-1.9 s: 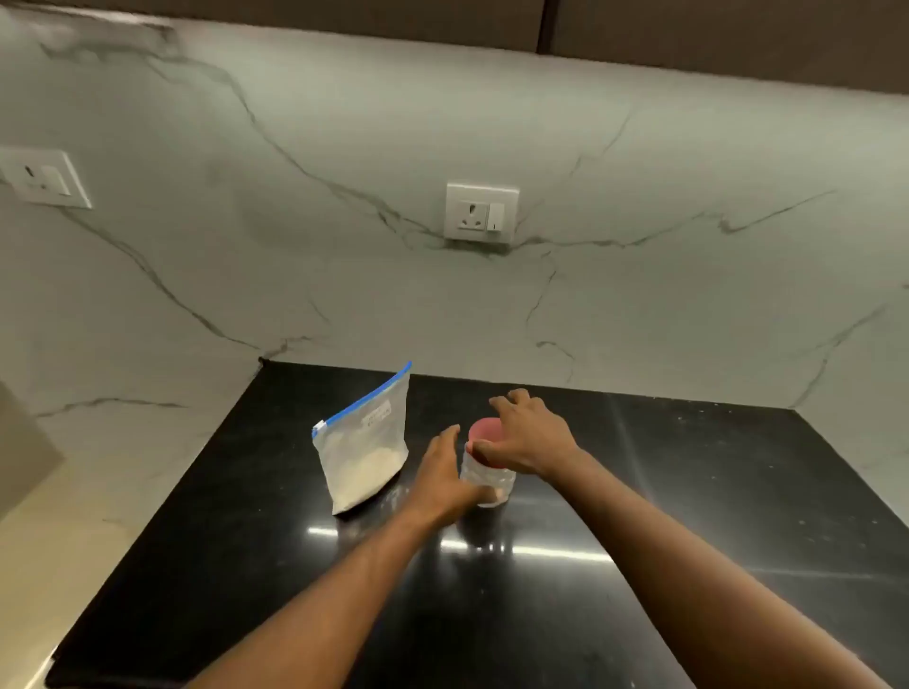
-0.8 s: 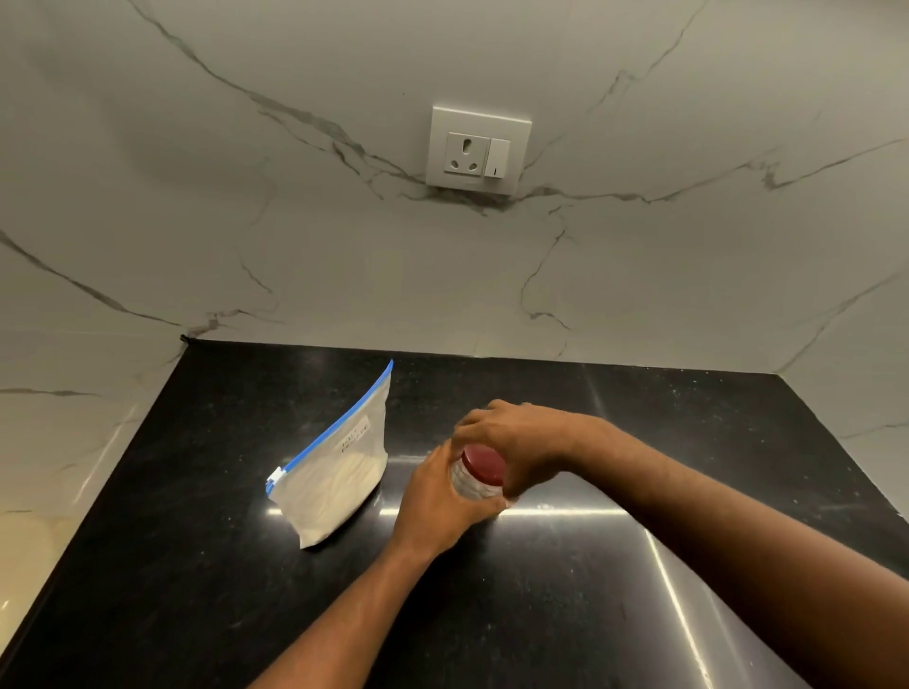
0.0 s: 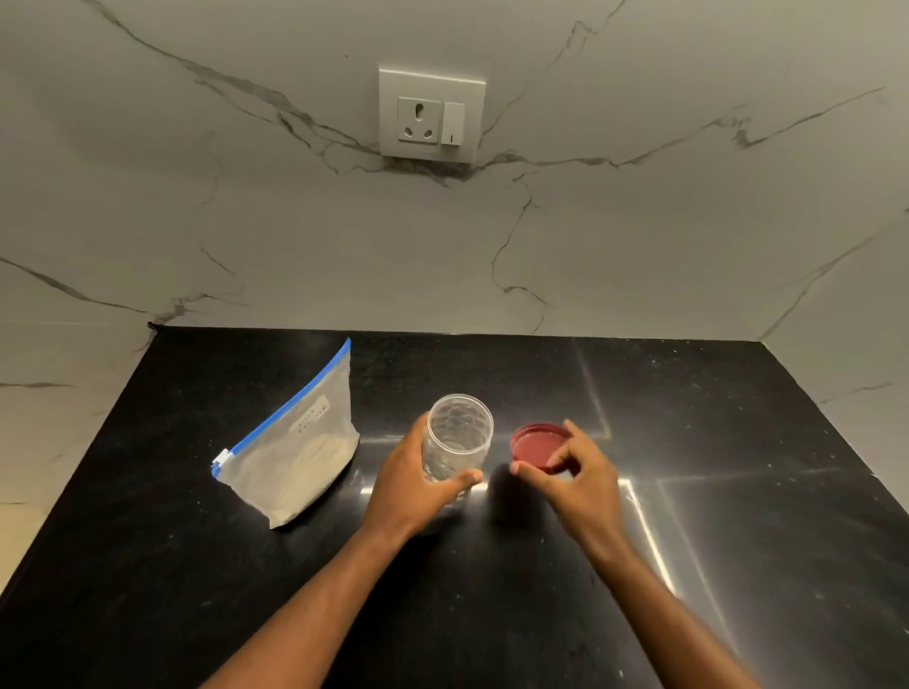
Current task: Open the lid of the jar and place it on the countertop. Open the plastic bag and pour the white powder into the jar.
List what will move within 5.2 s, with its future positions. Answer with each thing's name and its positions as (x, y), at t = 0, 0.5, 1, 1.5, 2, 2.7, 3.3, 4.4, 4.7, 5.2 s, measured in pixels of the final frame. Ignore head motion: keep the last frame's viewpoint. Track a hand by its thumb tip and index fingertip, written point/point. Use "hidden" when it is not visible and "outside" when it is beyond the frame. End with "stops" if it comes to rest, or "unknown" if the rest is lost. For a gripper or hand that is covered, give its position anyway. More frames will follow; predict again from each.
red jar lid: (541, 448) (532, 482) stops
clear plastic bag with blue zipper: (293, 446) (293, 446) (293, 446) (294, 462) (303, 445) (303, 448) (298, 443) (335, 368) (424, 336) (561, 356)
left hand: (486, 477)/(443, 412) (460, 506)/(395, 444) (230, 487)/(183, 466) (216, 478)/(207, 460) (209, 477)/(201, 460) (251, 406)/(247, 376) (229, 378)/(234, 371) (351, 267)/(328, 309) (453, 216)/(446, 234) (612, 286)/(599, 304)
right hand: (515, 473)/(550, 473) (509, 506)/(528, 491) (265, 461)/(240, 433) (212, 448)/(199, 441) (323, 373)/(310, 364) (319, 396)/(299, 377) (327, 444)/(315, 431) (354, 297)/(342, 302) (467, 229)/(461, 235) (647, 396)/(628, 380)

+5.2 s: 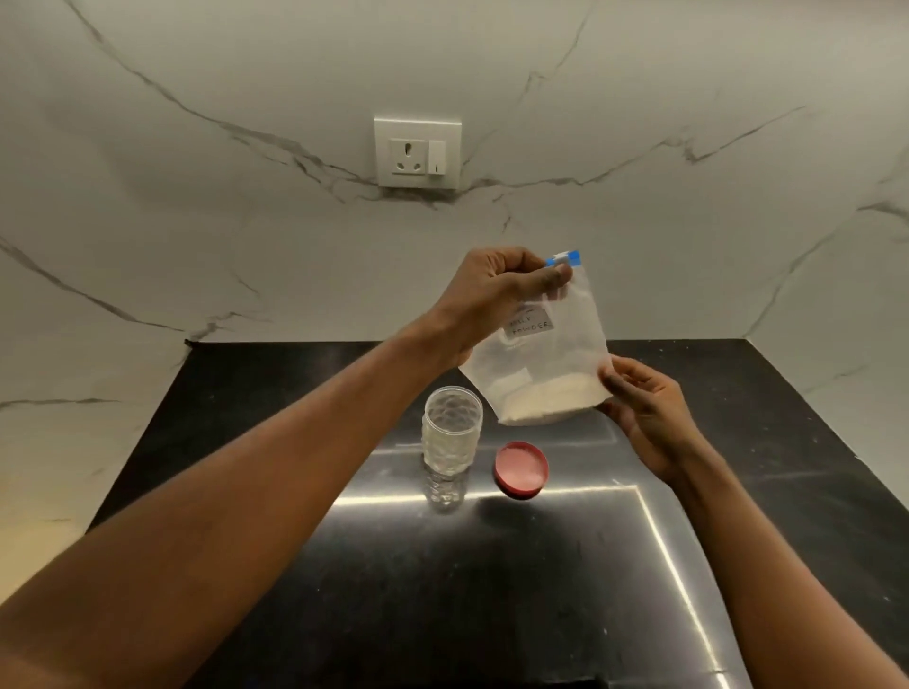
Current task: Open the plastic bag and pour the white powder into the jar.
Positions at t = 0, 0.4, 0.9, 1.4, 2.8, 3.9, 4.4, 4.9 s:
clear plastic bag with blue zipper: (540, 348) (543, 372) (538, 367) (543, 363) (520, 352) (509, 351) stops
left hand: (558, 276)/(551, 292) (539, 312)/(538, 325) (488, 334)/(487, 345) (472, 343)/(472, 355) (440, 348)/(442, 355) (421, 359)/(426, 366) (418, 364)/(423, 372) (415, 366)/(419, 374)
right hand: (607, 372)/(592, 362) (610, 390)/(613, 395) (618, 348)/(612, 354) (613, 329)/(610, 332) (574, 299)/(573, 292) (537, 290)/(536, 285) (524, 290)/(525, 287) (515, 290)/(513, 284)

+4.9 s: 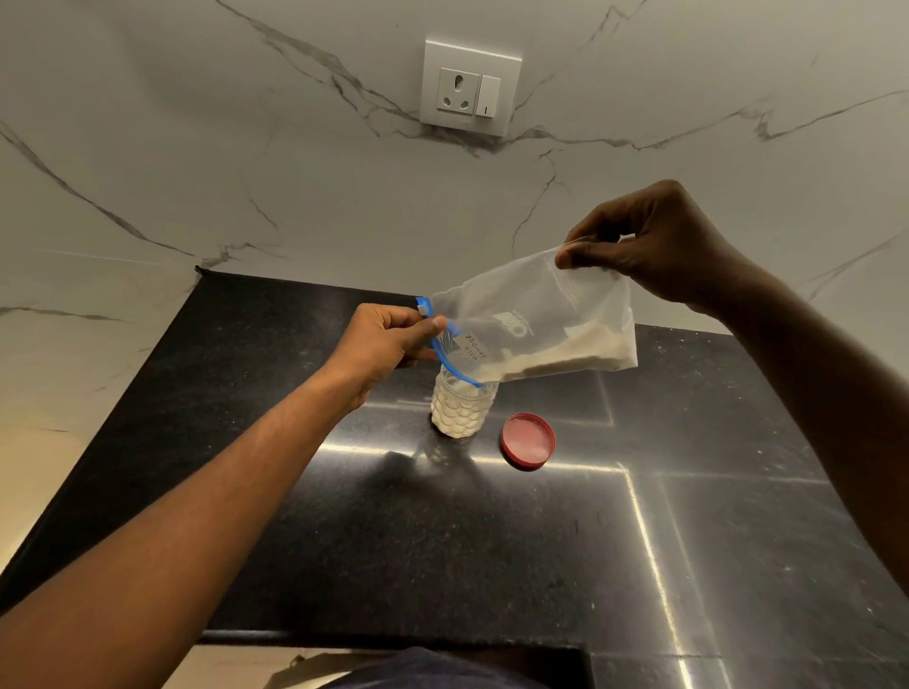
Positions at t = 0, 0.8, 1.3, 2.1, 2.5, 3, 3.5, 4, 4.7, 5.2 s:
clear plastic bag with blue zipper: (537, 318) (535, 316) (532, 321) (529, 323) (525, 321) (517, 323) (511, 325) (517, 323) (509, 319) (502, 311)
left hand: (438, 321)/(441, 330) (434, 320)/(439, 327) (434, 323)/(438, 328) (434, 325)/(438, 330) (433, 326)/(437, 329) (429, 326)/(424, 331) (443, 297)/(447, 292) (451, 299)/(454, 291) (446, 300)/(447, 294) (440, 302)/(444, 294)
right hand: (566, 251)/(562, 244) (553, 247)/(551, 239) (561, 261)/(561, 252) (556, 257)/(553, 252) (545, 256)/(545, 249) (534, 260)/(535, 249) (516, 273)/(520, 263) (549, 269)/(561, 262) (542, 258)/(541, 224) (577, 294)/(604, 252)

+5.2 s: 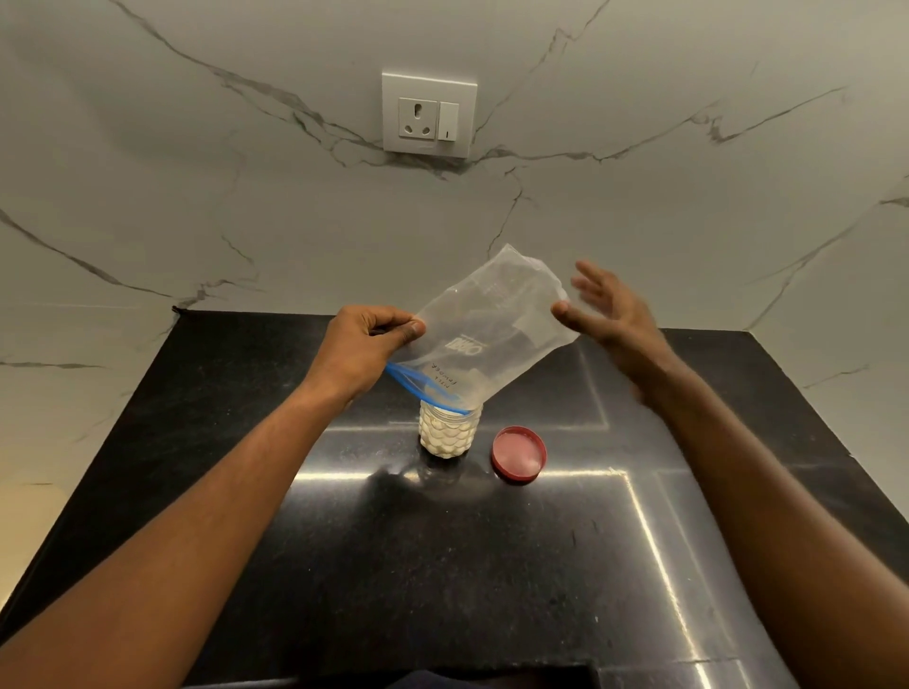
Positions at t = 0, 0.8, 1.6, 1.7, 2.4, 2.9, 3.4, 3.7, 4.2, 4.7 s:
left hand: (417, 326)/(421, 318) (410, 333)/(414, 328) (397, 338)/(402, 327) (397, 340)/(400, 329) (455, 329)/(444, 319) (421, 372)/(417, 339) (397, 366)/(397, 356) (397, 369)/(400, 357) (401, 371)/(402, 357) (396, 362)/(398, 355)
right hand: (550, 308)/(574, 263) (546, 336)/(568, 310) (531, 335)/(541, 311) (533, 332)/(551, 289) (524, 329)/(534, 284) (496, 278)/(505, 275) (542, 319)/(544, 314) (528, 333)/(534, 338) (526, 336)/(531, 335) (545, 316)/(549, 312)

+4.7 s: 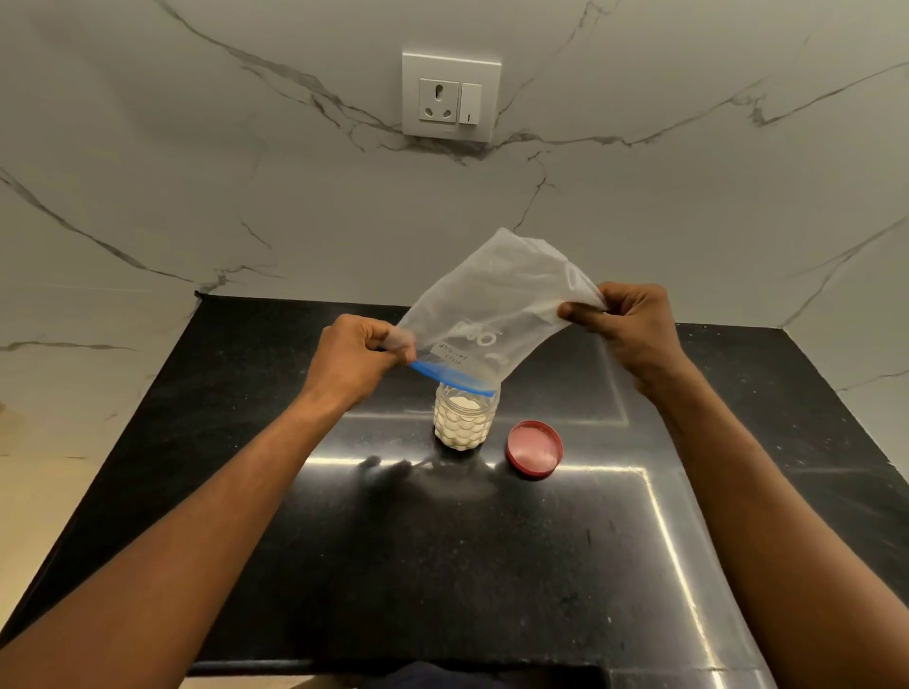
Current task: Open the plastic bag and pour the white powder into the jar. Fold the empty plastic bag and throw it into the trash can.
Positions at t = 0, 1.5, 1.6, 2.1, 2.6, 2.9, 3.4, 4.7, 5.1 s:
clear plastic bag with blue zipper: (494, 311) (308, 459) (297, 466) (289, 463) (342, 434) (345, 436) (305, 478) (261, 475) (237, 484)
left hand: (410, 353)/(412, 346) (324, 373)/(336, 362) (315, 375)/(326, 359) (315, 368)/(326, 358) (269, 380)/(268, 382) (265, 365)/(268, 352) (287, 451)/(290, 444) (179, 426)/(251, 448) (211, 478)/(226, 458)
right hand: (565, 309)/(569, 304) (337, 366)/(335, 343) (331, 369)/(331, 352) (338, 359)/(324, 363) (412, 341)/(403, 344) (418, 336)/(409, 341) (300, 462)/(331, 392) (320, 460)/(288, 457) (258, 444)/(254, 444)

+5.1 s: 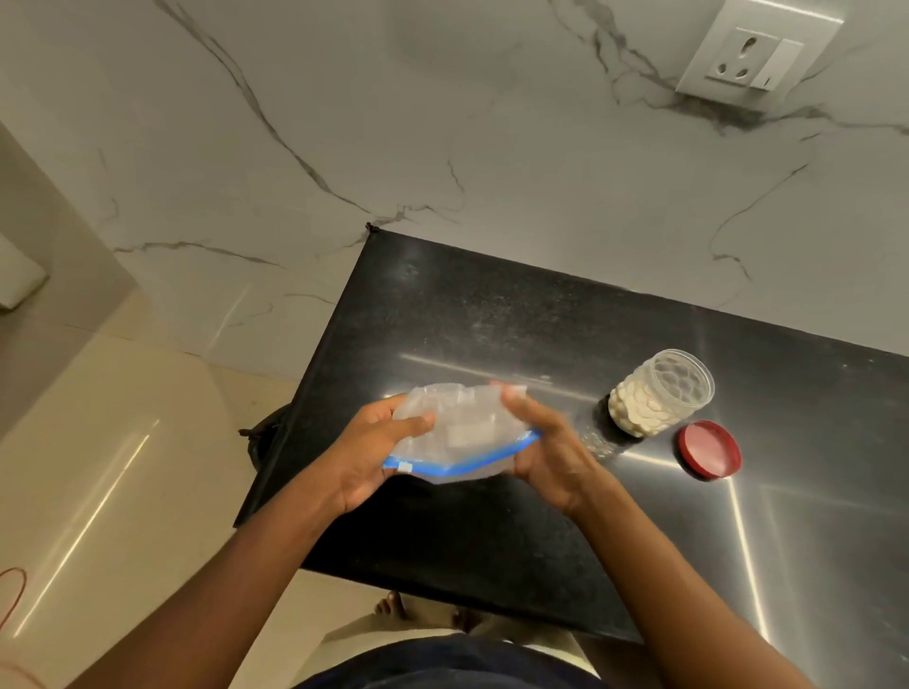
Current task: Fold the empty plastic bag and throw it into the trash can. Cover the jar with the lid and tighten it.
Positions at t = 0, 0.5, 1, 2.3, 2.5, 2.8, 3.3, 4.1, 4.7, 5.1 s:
red jar lid: (709, 449) (709, 449) (709, 449) (709, 449) (709, 449) (709, 449) (709, 449) (709, 449) (688, 431) (737, 406)
clear plastic bag with blue zipper: (457, 430) (425, 443) (342, 434) (218, 404) (273, 430) (283, 443) hidden hidden hidden hidden
left hand: (433, 420)/(438, 402) (438, 420)/(413, 392) (310, 411)/(311, 413) (187, 394)/(187, 398) (211, 425)/(213, 425) (226, 456)/(230, 451) (160, 415)/(173, 410) (448, 448)/(456, 441) (682, 432)/(635, 357) (694, 432)/(672, 364)
right hand: (498, 399)/(475, 395) (436, 419)/(449, 411) (343, 426)/(358, 392) (217, 408)/(232, 408) (268, 429)/(289, 436) (289, 436)/(304, 449) (211, 407)/(203, 414) (504, 463)/(506, 460) (676, 438)/(684, 404) (723, 394)/(740, 364)

